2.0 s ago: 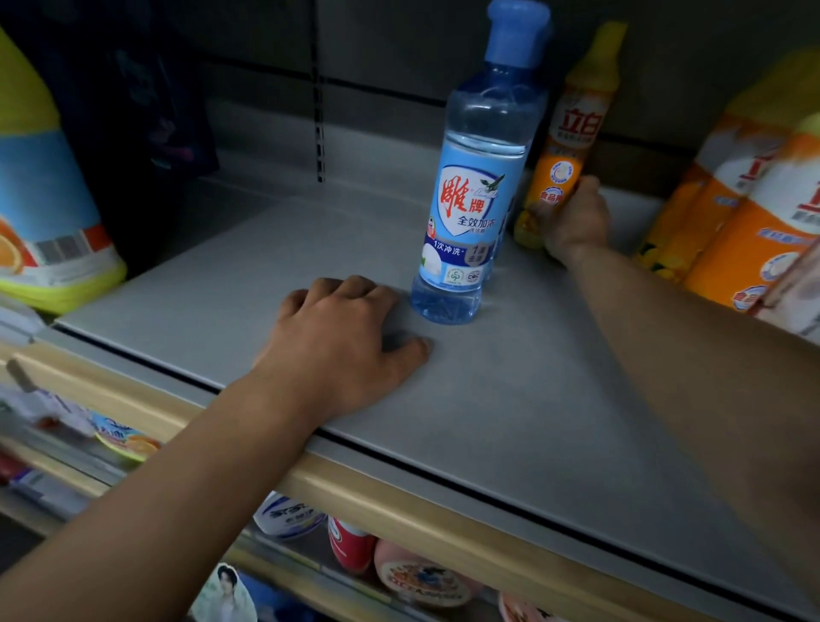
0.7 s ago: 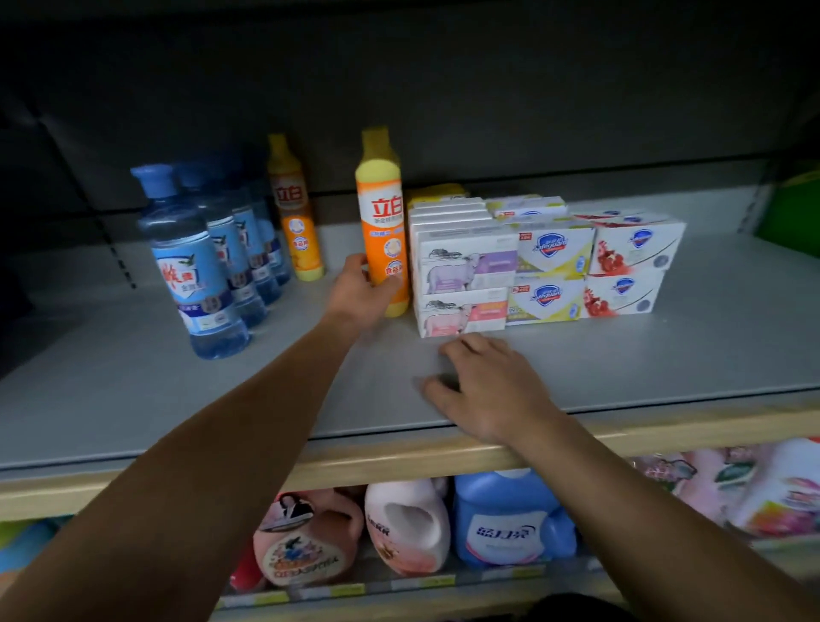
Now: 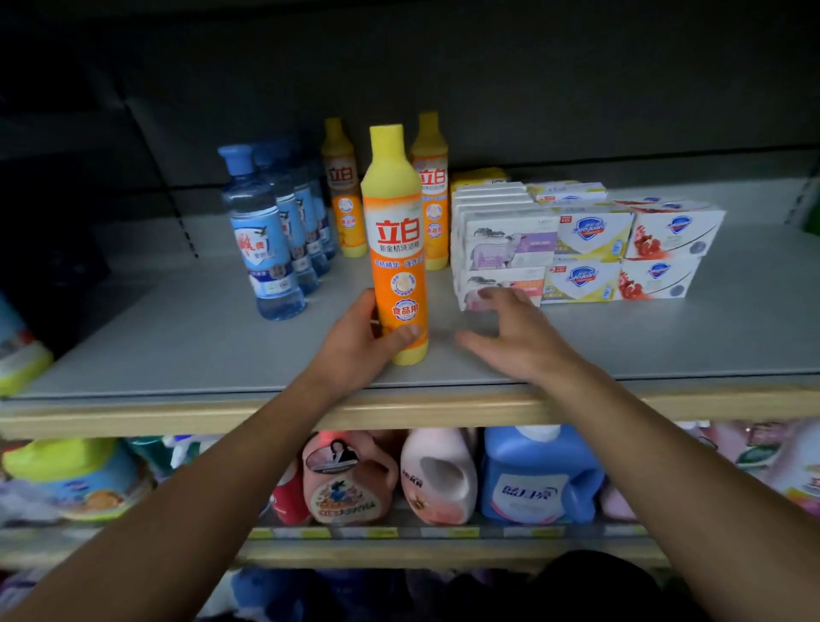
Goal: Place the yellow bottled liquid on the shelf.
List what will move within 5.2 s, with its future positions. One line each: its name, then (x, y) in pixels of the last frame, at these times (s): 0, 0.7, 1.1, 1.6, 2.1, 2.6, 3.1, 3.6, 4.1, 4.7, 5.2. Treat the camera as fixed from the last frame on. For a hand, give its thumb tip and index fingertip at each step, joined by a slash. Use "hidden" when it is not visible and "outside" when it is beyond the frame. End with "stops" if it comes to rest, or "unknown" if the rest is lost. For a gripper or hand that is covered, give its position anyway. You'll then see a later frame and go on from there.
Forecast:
yellow dish soap bottle with orange label: (397, 246) (398, 301) (382, 267) (373, 299) (382, 276) (368, 298) (349, 241) (349, 234) (335, 200) stops
left hand: (420, 328)/(404, 295) (371, 349)/(371, 344) (376, 335)/(355, 313) (322, 315)/(424, 334) (389, 336)/(380, 334) (359, 305)/(396, 326) (365, 316)/(358, 288) (301, 351)/(292, 341) (298, 353)/(298, 329) (303, 349)/(301, 327) (304, 344)/(300, 327)
right hand: (445, 317)/(467, 283) (389, 196)/(408, 206) (387, 157)/(403, 173) (405, 216)/(381, 238) (374, 183)/(393, 205) (370, 218)/(377, 238) (331, 214)/(341, 160) (341, 300)/(367, 261) (336, 246)/(353, 223) (339, 243)/(356, 220) (391, 323)/(401, 306)

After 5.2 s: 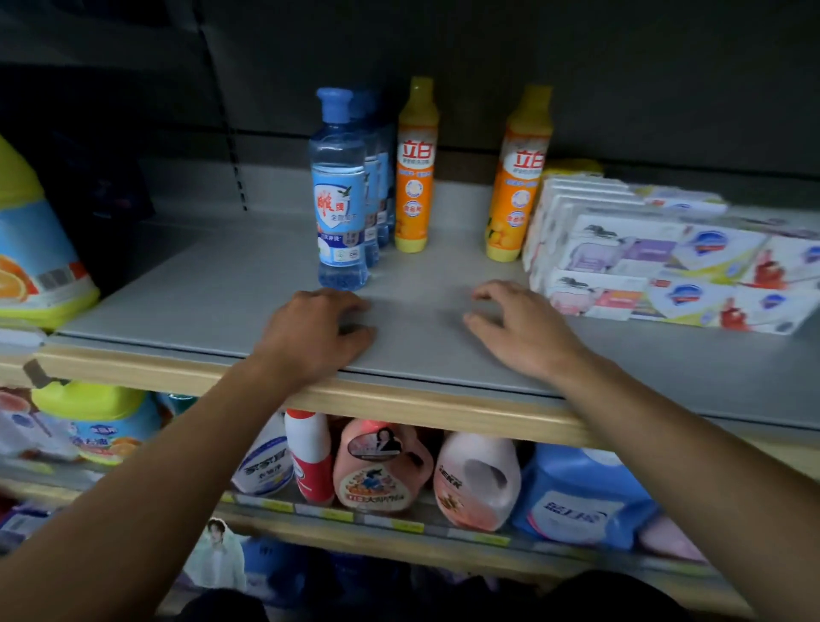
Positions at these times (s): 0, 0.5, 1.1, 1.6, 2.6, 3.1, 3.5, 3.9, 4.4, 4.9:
yellow dish soap bottle with orange label: (519, 176) (519, 176) (522, 174) (501, 222) (499, 324) (460, 298) (461, 234) (448, 275) (450, 235) (447, 220)
left hand: (376, 322)/(369, 303) (511, 251)/(488, 238) (522, 231)/(498, 223) (490, 308)/(474, 285) (524, 282)/(536, 326) (450, 296)/(501, 339) (476, 326)/(432, 283) (410, 289)/(503, 313) (464, 319)/(443, 303) (453, 307)/(431, 284)
right hand: (473, 315)/(481, 297) (584, 349)/(593, 335) (589, 347)/(592, 330) (591, 351)/(598, 331) (454, 241)/(447, 281) (487, 195)/(462, 207) (431, 111)/(472, 139) (495, 162)/(429, 197) (434, 124)/(458, 113) (433, 177)/(469, 121)

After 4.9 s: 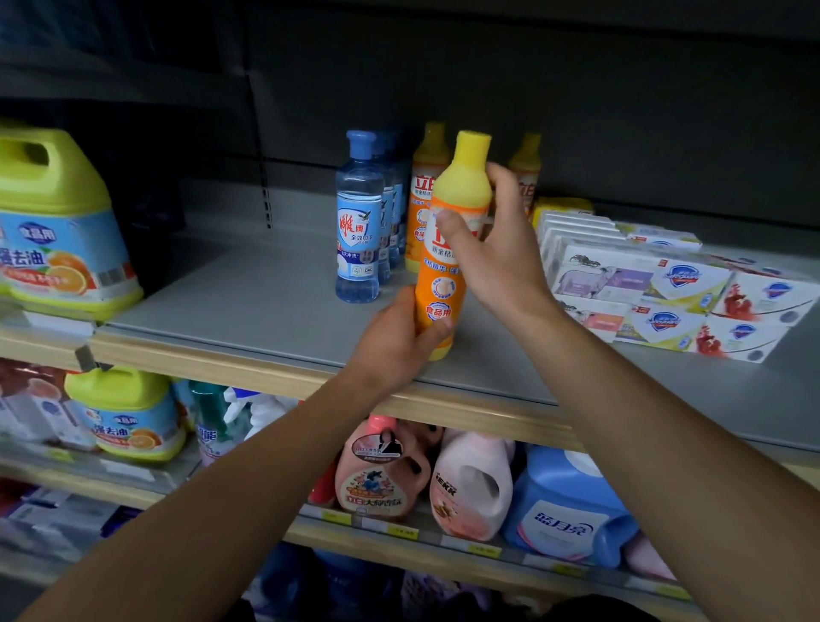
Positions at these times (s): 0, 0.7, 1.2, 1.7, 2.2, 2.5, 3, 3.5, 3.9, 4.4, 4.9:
yellow dish soap bottle with orange label: (451, 244) (439, 226) (417, 207) stops
yellow dish soap bottle with orange label: (525, 180) (525, 180) (525, 180) (525, 180) (525, 180) (525, 180) (609, 182) (646, 178) (640, 214) (691, 233) hidden
left hand: (453, 319)/(435, 299) (379, 336)/(357, 329) (377, 338)/(359, 325) (375, 335)/(360, 317) (474, 280)/(467, 262) (514, 225)/(501, 215) (526, 211)/(501, 210) (517, 238)/(500, 219) (509, 310)/(495, 270) (522, 294)/(512, 313) (472, 313)/(481, 320)
right hand: (441, 208)/(472, 165) (412, 282)/(444, 252) (398, 254)/(425, 239) (414, 275)/(439, 259) (575, 254)/(586, 228) (569, 258)/(579, 241) (573, 255)/(581, 244) (570, 255)/(578, 239) (563, 241)/(573, 205) (499, 226)/(494, 251) (487, 227)/(465, 238)

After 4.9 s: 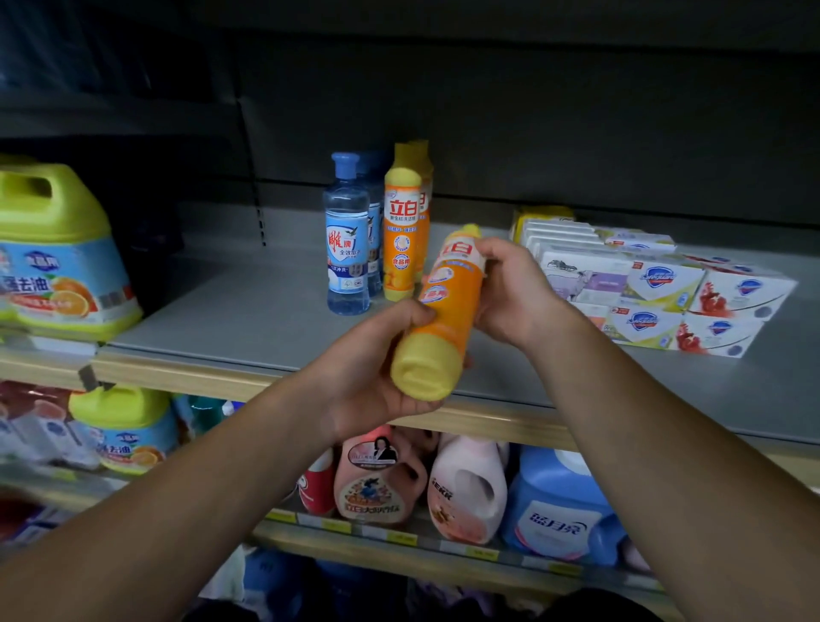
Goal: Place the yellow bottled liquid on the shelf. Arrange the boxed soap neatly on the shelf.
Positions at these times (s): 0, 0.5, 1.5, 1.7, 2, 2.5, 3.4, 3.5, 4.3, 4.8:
yellow dish soap bottle with orange label: (446, 305) (442, 285) (460, 333) (457, 301) (431, 264) (438, 264) (402, 232) (399, 231) stops
left hand: (445, 321)/(459, 327) (435, 308)/(454, 316) (474, 306)/(481, 325) (477, 330)/(468, 321) (442, 327)/(432, 298) (436, 336)/(420, 296) (363, 347)/(351, 335) (363, 347)/(351, 333) (363, 347)/(350, 335) (445, 345)/(441, 321)
right hand: (464, 239)/(445, 249) (467, 187)/(445, 211) (439, 264)/(443, 292) (451, 215)/(454, 232) (416, 229)/(437, 177) (422, 256)/(448, 215) (393, 305)/(413, 292) (391, 304)/(411, 291) (384, 303)/(410, 287) (529, 354)/(538, 344)

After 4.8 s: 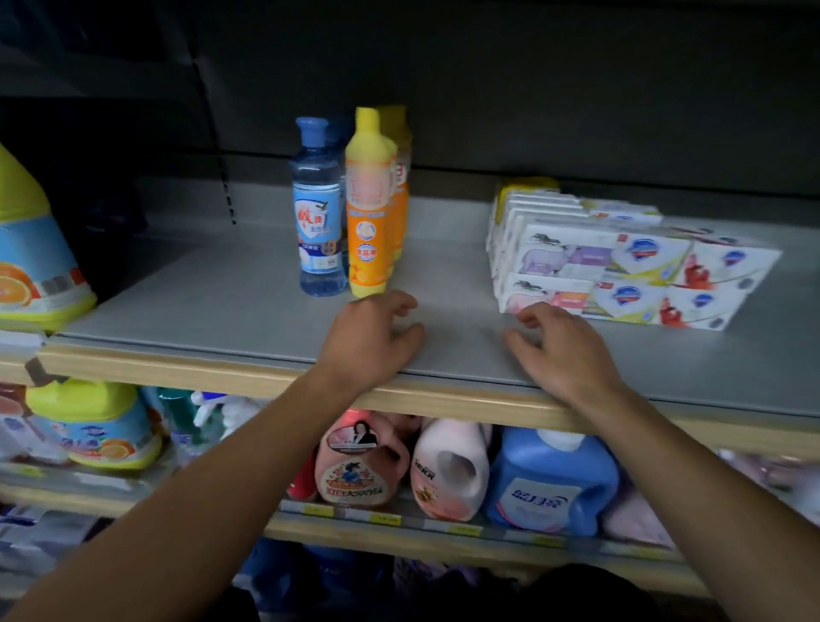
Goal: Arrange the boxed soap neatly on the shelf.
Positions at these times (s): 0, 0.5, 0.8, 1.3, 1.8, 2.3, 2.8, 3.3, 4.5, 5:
white and purple soap box: (564, 254) (567, 252) (574, 248) (498, 311) (453, 304) (431, 297) (381, 306) (455, 309) (423, 233) (422, 236)
left hand: (426, 325)/(421, 300) (544, 252)/(535, 206) (555, 257)/(550, 212) (472, 293)/(477, 290) (412, 262)/(419, 302) (388, 283)/(402, 279) (356, 257)/(396, 264) (430, 308)/(420, 290) (348, 304)/(331, 313) (349, 306)/(336, 306)
right hand: (513, 333)/(523, 322) (563, 354)/(576, 338) (567, 355)/(577, 345) (512, 354)/(520, 271) (487, 283)/(476, 315) (454, 316)/(467, 272) (380, 350)/(382, 296) (489, 316)/(493, 276) (430, 241)/(433, 215) (415, 251)/(430, 217)

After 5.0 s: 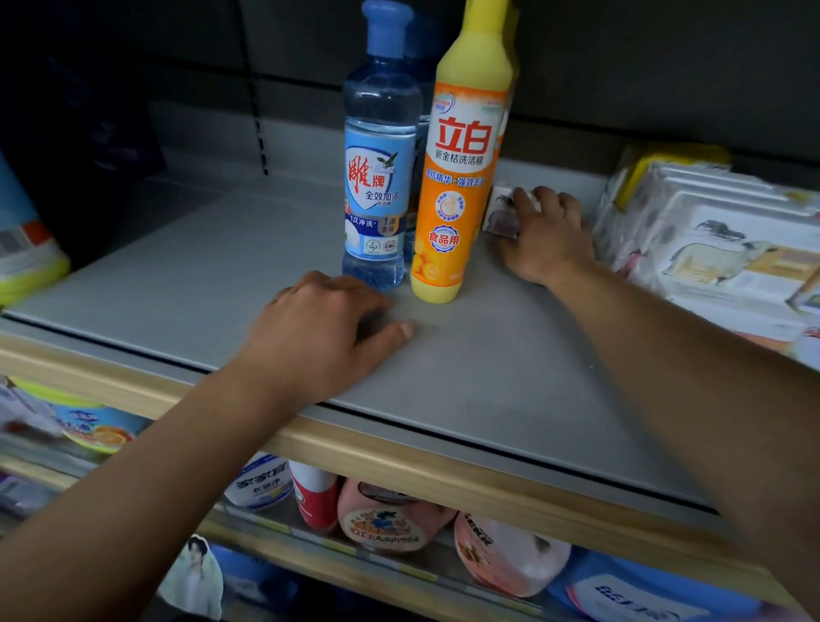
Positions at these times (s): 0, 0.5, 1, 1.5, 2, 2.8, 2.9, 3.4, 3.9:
white and purple soap box: (505, 214) (504, 205) (525, 208) stops
white and pink soap box: (737, 331) (737, 331) (737, 331) (715, 334) (707, 336) (611, 337) (620, 332) (606, 329) (541, 327)
left hand: (412, 325)/(387, 310) (406, 324)/(389, 298) (453, 332)/(448, 306) (696, 336)/(691, 275) (684, 347)/(686, 297) (579, 300)/(601, 325) (596, 291)/(580, 328) (574, 300)/(572, 299) (524, 251)/(558, 276)
right hand: (494, 235)/(520, 188) (488, 232)/(510, 189) (572, 356)/(580, 310) (721, 440)/(725, 402) (731, 444)/(736, 401) (676, 368)/(667, 329) (708, 337)/(656, 348) (665, 374)/(697, 290) (534, 412)/(559, 322)

